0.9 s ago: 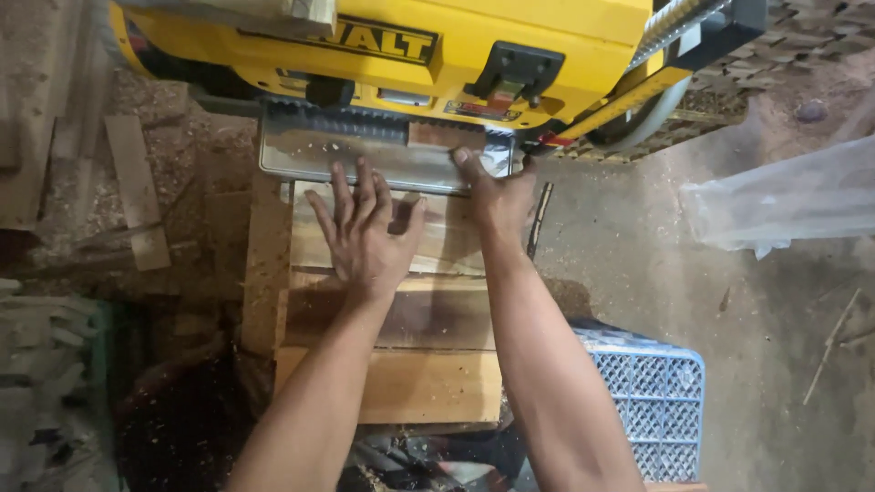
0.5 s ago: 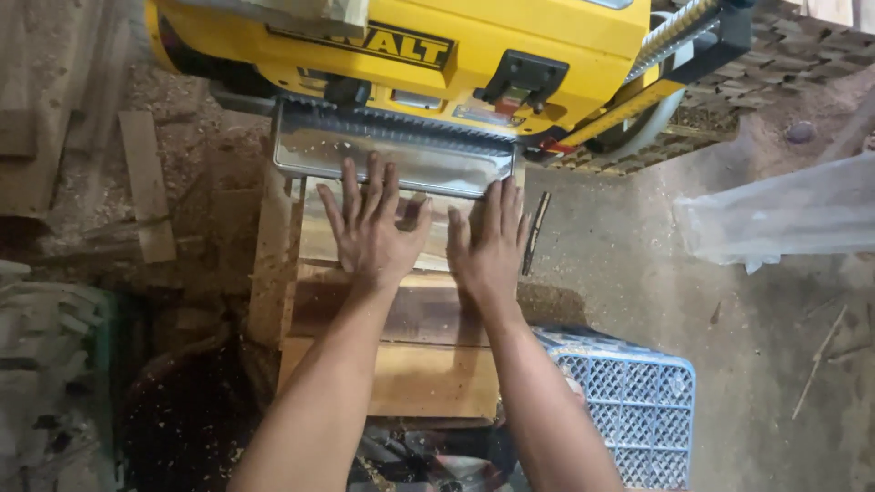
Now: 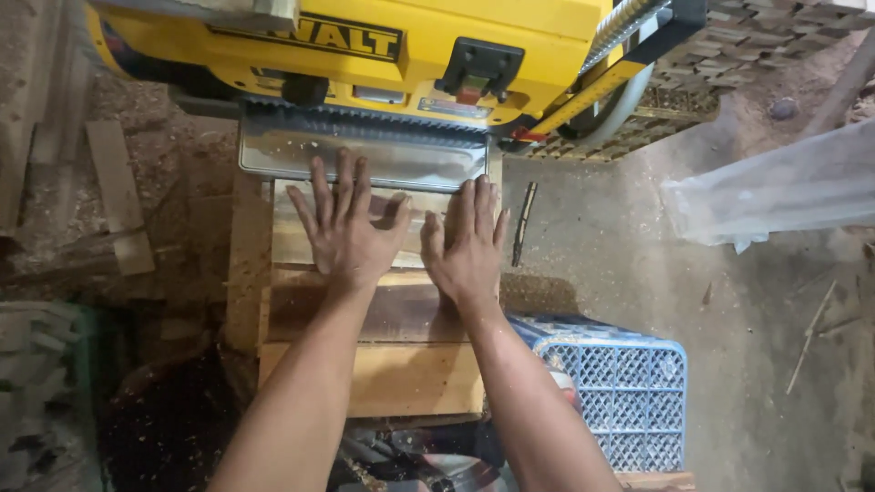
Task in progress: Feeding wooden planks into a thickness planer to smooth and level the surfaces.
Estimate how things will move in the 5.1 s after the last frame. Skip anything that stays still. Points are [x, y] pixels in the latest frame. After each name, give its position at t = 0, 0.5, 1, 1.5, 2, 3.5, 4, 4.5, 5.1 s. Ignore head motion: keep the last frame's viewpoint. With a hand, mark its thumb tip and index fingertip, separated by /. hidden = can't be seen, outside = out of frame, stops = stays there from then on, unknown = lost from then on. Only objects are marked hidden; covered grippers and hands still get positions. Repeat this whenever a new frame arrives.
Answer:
orange plank with dark patch: hidden hidden hidden hidden hidden outside outside outside [621, 454]
right hand: [431, 223]/[469, 181] [431, 220]/[470, 179] [432, 219]/[470, 179] [431, 218]/[471, 175] [430, 218]/[466, 177] [412, 410]/[405, 386] outside outside outside

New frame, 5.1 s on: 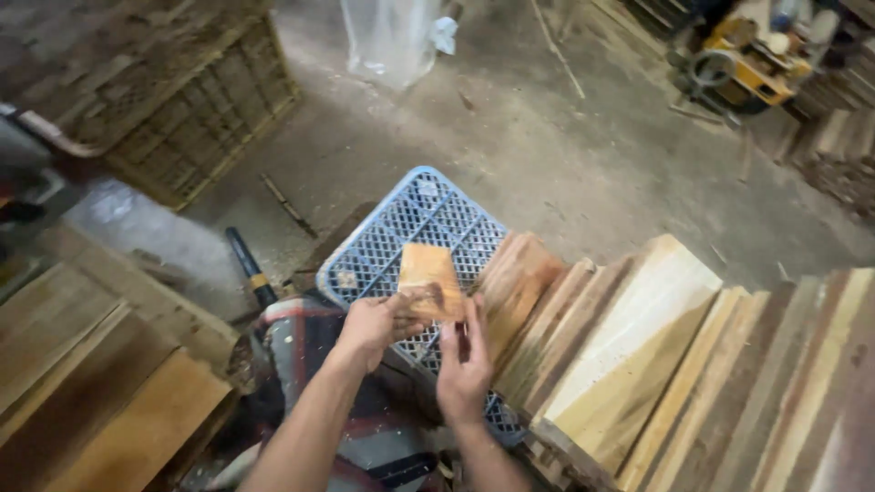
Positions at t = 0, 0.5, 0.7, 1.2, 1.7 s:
orange plank with dark patch: [429, 283] [418, 302] [415, 288] [362, 226] [235, 257]
left hand: [416, 292]/[425, 299] [394, 324]/[402, 328] [391, 348]/[400, 335] [314, 324]/[322, 313] [200, 355]/[225, 345]
right hand: [448, 328]/[471, 300] [450, 331]/[446, 320] [428, 349]/[433, 322] [362, 349]/[379, 301] [230, 412]/[244, 349]

